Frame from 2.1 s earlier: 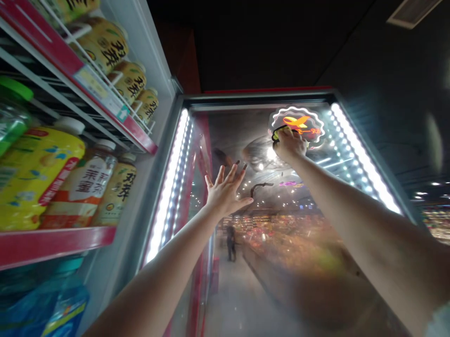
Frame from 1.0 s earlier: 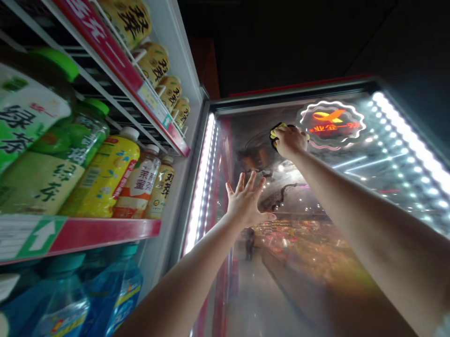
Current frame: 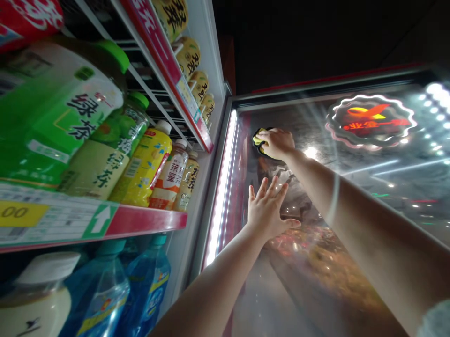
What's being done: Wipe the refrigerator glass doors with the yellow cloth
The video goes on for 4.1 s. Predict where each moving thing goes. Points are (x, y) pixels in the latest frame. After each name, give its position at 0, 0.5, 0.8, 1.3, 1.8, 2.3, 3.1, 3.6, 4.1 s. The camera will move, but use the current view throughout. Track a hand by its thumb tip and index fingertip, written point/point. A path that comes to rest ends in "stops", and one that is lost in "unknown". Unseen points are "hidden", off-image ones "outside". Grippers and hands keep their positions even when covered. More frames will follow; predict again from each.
yellow cloth with black trim: (264, 141) (241, 169) (241, 153) (260, 140) (272, 146) (249, 159) (254, 172) (297, 169) (337, 162)
left hand: (299, 224)/(287, 185) (303, 244)/(283, 198) (297, 241)/(281, 201) (298, 240)/(281, 199) (299, 237)/(282, 197) (295, 238)/(281, 202) (265, 211)/(239, 182) (264, 208)/(241, 179) (299, 207)/(286, 172)
right hand: (261, 146)/(254, 139) (240, 172)/(230, 170) (236, 161)/(230, 159) (252, 143)/(248, 138) (261, 151)/(257, 145) (242, 164)/(235, 157) (250, 178)/(241, 169) (290, 178)/(279, 164) (326, 171)/(314, 156)

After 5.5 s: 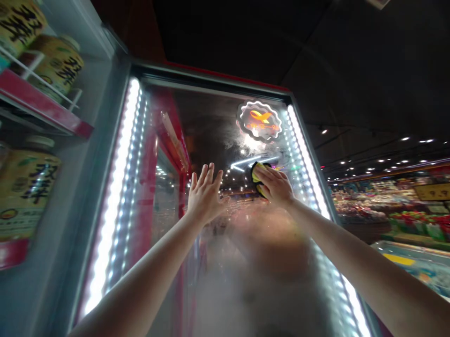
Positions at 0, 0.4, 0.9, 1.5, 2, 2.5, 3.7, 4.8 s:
yellow cloth with black trim: (262, 178) (247, 167) (222, 157) (249, 160) (264, 174) (260, 172) (268, 180) (268, 184)
left hand: (226, 198)/(221, 171) (226, 198)/(221, 171) (224, 199)/(220, 175) (223, 198)/(219, 175) (244, 194)/(241, 175) (242, 194)/(241, 176) (251, 196)/(248, 179) (249, 198)/(247, 182)
right hand: (259, 182)/(251, 169) (248, 172)/(240, 159) (223, 162)/(214, 150) (242, 162)/(240, 151) (261, 174)/(258, 166) (256, 172)/(254, 164) (267, 177)/(266, 169) (267, 187)/(266, 178)

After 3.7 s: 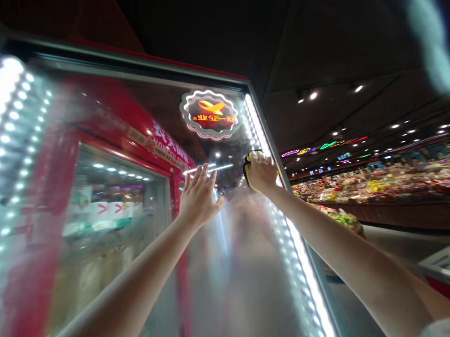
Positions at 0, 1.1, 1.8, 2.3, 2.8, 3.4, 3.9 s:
yellow cloth with black trim: (255, 168) (254, 173) (222, 213) (206, 221) (173, 225) (133, 248) (101, 247)
left hand: (221, 196)/(215, 171) (217, 201)/(212, 177) (187, 222)/(183, 191) (172, 236)/(169, 201) (112, 271)/(114, 225) (73, 302)/(77, 251) (41, 317)/(46, 264)
right hand: (250, 163)/(250, 152) (252, 179)/(249, 164) (220, 219)/(210, 202) (204, 230)/(192, 212) (168, 236)/(159, 214) (132, 261)/(113, 237) (95, 262)/(75, 237)

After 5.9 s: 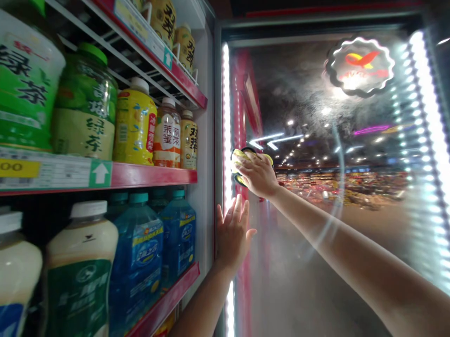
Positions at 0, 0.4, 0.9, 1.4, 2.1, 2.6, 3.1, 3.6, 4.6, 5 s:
yellow cloth with black trim: (248, 165) (251, 162) (272, 179) (301, 188) (338, 204) (366, 198) (392, 202) (422, 216) (427, 191) (422, 168)
left hand: (250, 227)/(249, 202) (249, 224)/(244, 198) (249, 222)/(241, 195) (272, 222)/(271, 188) (289, 228)/(297, 196) (309, 225)/(318, 192) (325, 220)/(337, 191) (340, 222)/(356, 194) (373, 224)/(403, 201) (373, 225)/(402, 200)
right hand: (242, 173)/(233, 166) (245, 172)/(236, 163) (265, 189)/(257, 175) (296, 196)/(288, 178) (326, 210)/(317, 192) (356, 206)/(347, 188) (381, 203)/(374, 188) (413, 218)/(409, 198) (417, 198)/(416, 177) (409, 174)/(406, 156)

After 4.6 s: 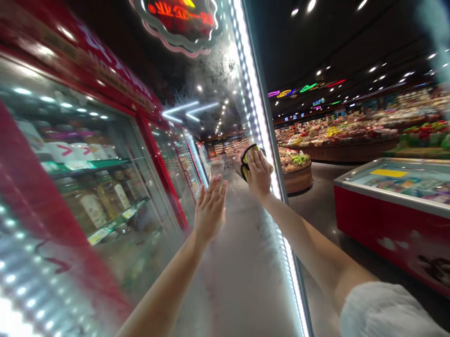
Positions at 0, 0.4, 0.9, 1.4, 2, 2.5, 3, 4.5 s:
yellow cloth with black trim: (252, 163) (250, 144) (256, 170) (264, 205) (255, 200) (229, 211) (221, 218) (158, 242)
left hand: (220, 205)/(226, 182) (221, 205)/(226, 182) (223, 211)/(227, 187) (221, 221)/(225, 197) (203, 240)/(204, 214) (179, 263)/(178, 235) (160, 277)/(157, 248) (103, 323)/(66, 301)
right hand: (248, 170)/(246, 153) (244, 150)/(241, 134) (251, 172)/(251, 157) (258, 207)/(257, 192) (245, 207)/(245, 192) (221, 220)/(216, 207) (213, 227)/(207, 212) (149, 256)/(131, 242)

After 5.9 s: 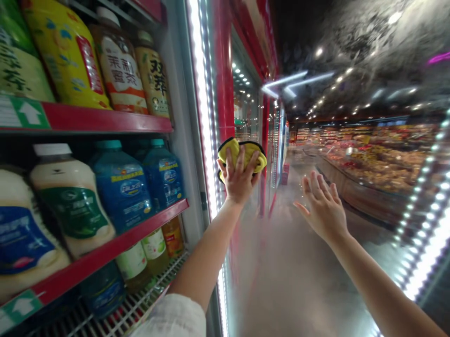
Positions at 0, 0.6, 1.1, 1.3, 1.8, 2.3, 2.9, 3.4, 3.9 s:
yellow cloth with black trim: (240, 160) (230, 170) (229, 163) (234, 221) (237, 224) (243, 213) (258, 223) (275, 220) (292, 214)
left hand: (261, 177)/(259, 160) (249, 179)/(239, 162) (246, 176)/(240, 158) (246, 226)/(244, 211) (248, 228)/(245, 214) (251, 222)/(253, 207) (269, 231)/(270, 219) (286, 230)/(292, 219) (301, 225)/(313, 214)
right hand: (296, 199)/(303, 176) (294, 203)/(304, 178) (296, 204)/(306, 179) (299, 203)/(307, 179) (307, 203)/(309, 181) (328, 203)/(311, 188) (355, 209)/(348, 189) (373, 209)/(348, 188) (401, 226)/(371, 200)

